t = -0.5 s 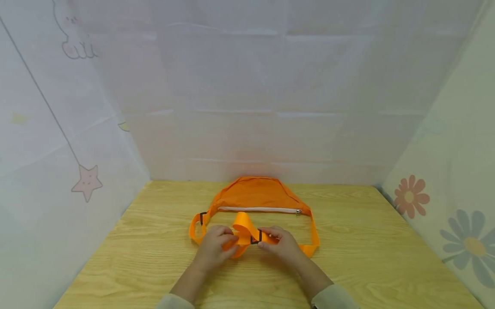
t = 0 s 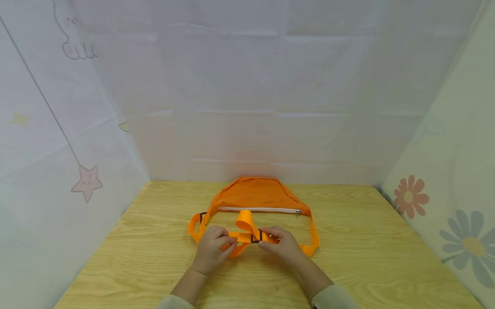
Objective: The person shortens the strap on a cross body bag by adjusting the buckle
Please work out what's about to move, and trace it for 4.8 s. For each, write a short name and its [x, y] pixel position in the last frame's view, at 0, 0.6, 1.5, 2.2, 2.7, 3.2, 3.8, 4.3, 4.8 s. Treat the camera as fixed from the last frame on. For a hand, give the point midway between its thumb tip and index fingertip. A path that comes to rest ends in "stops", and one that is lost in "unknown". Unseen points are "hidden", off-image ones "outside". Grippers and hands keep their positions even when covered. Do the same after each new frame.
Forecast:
left hand: [242, 243] [232, 243] [216, 240] [204, 241] [202, 240] [197, 239] [196, 238] [212, 239] [261, 239]

